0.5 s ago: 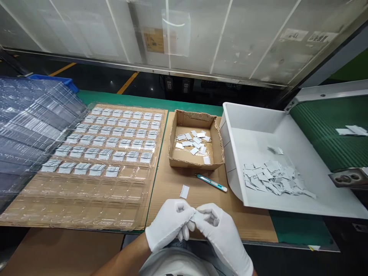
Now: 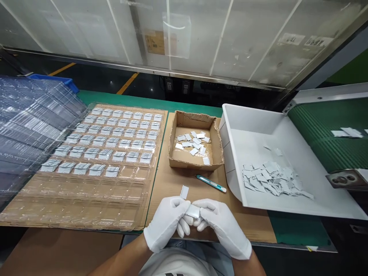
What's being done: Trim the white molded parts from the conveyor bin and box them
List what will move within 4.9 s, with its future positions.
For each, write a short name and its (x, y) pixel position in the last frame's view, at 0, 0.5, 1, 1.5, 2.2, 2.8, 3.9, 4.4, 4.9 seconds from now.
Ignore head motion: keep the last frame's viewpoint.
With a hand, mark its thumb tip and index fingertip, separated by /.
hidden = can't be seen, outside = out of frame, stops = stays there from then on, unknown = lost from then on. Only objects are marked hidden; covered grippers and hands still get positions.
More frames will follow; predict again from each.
white rectangular molded part: (193, 212) (193, 211) (194, 212) (194, 211) (197, 217) (192, 222) hidden hidden hidden
left hand: (195, 200)/(191, 215) (192, 199)/(190, 215) (191, 200)/(189, 214) (191, 199)/(190, 213) (201, 219)/(194, 219) (193, 216)/(198, 223) (207, 150)/(203, 146) unknown
right hand: (196, 209)/(191, 210) (188, 220)/(192, 206) (192, 222)/(194, 206) (191, 220)/(194, 205) (193, 224)/(190, 214) (189, 234)/(193, 218) (224, 209)/(223, 197) unknown

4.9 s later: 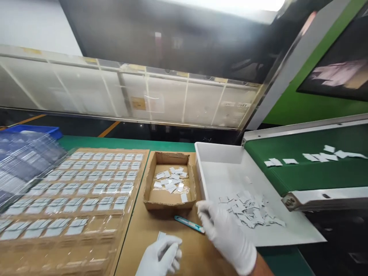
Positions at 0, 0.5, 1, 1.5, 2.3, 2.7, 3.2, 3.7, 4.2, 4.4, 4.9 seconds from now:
white rectangular molded part: (201, 207) (172, 263) (170, 270) (169, 273) (169, 275) outside outside outside (170, 271) stops
right hand: (204, 206)/(199, 205) (168, 274)/(173, 253) outside/(173, 261) outside/(173, 266) outside/(174, 266) outside/(173, 273) outside/(172, 275) outside/(171, 273) outside stops

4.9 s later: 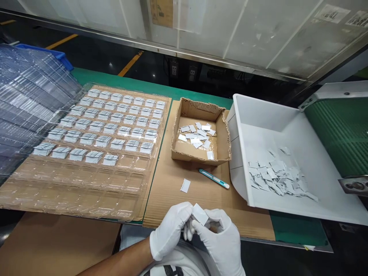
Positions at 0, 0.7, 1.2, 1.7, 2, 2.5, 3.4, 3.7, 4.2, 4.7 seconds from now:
white rectangular molded part: (200, 215) (199, 216) (199, 218) (200, 219) (200, 219) (199, 217) (199, 217) (197, 222) (188, 215) hidden
left hand: (195, 204)/(191, 227) (195, 205)/(193, 227) (195, 207)/(192, 228) (199, 206)/(193, 227) (200, 206)/(193, 226) (199, 207)/(197, 226) (200, 209)/(197, 228) (199, 214)/(194, 232) (182, 196)/(180, 199) (183, 182)/(181, 186)
right hand: (196, 221)/(202, 219) (194, 223)/(200, 223) (192, 226)/(200, 230) (193, 227)/(202, 232) (193, 227)/(202, 232) (192, 223)/(200, 228) (204, 220)/(198, 209) (198, 228)/(191, 219) (193, 211)/(194, 198) (191, 216)/(190, 218)

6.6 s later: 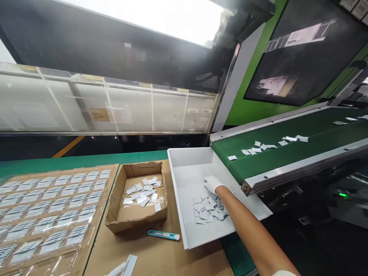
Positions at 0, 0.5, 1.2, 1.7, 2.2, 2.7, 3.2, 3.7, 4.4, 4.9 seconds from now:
white rectangular molded part: hidden hidden (137, 273) outside outside (130, 275) outside outside stops

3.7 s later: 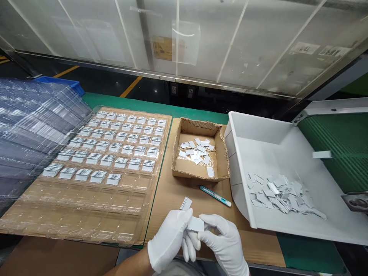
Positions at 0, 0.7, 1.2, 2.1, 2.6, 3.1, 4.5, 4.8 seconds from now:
white rectangular molded part: (195, 224) (195, 225) (195, 225) (200, 238) (203, 238) (201, 236) (201, 229) (201, 229)
left hand: (196, 210)/(199, 243) (196, 209)/(199, 242) (196, 209)/(200, 241) (209, 239)/(202, 257) (209, 236)/(206, 255) (200, 230)/(207, 249) (198, 223)/(202, 240) (198, 222)/(202, 239)
right hand: (197, 234)/(198, 220) (196, 234)/(198, 221) (196, 232)/(198, 220) (199, 250)/(199, 235) (203, 246)/(203, 233) (203, 245)/(206, 231) (202, 239)/(205, 225) (202, 240)/(205, 225)

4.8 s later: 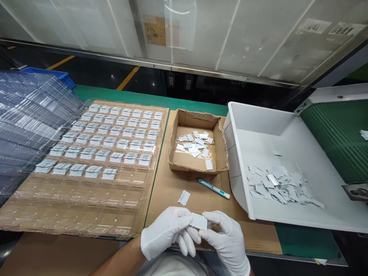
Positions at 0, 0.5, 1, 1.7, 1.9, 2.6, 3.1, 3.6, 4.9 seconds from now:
white rectangular molded part: (198, 222) (198, 221) (198, 221) (198, 221) (198, 222) (198, 223) (195, 231) (194, 229) (191, 210)
left hand: (195, 215)/(199, 231) (195, 216)/(200, 235) (195, 215)/(201, 237) (197, 217)/(194, 234) (197, 217)/(193, 234) (196, 210)/(196, 226) (200, 214)/(189, 225) (197, 208)/(189, 224) (178, 197)/(177, 195)
right hand: (200, 232)/(203, 217) (200, 232)/(202, 218) (200, 231)/(203, 217) (200, 229)/(203, 216) (199, 229)/(203, 214) (193, 234)/(203, 233) (191, 244)/(191, 217) (186, 243)/(190, 222) (192, 212)/(191, 205)

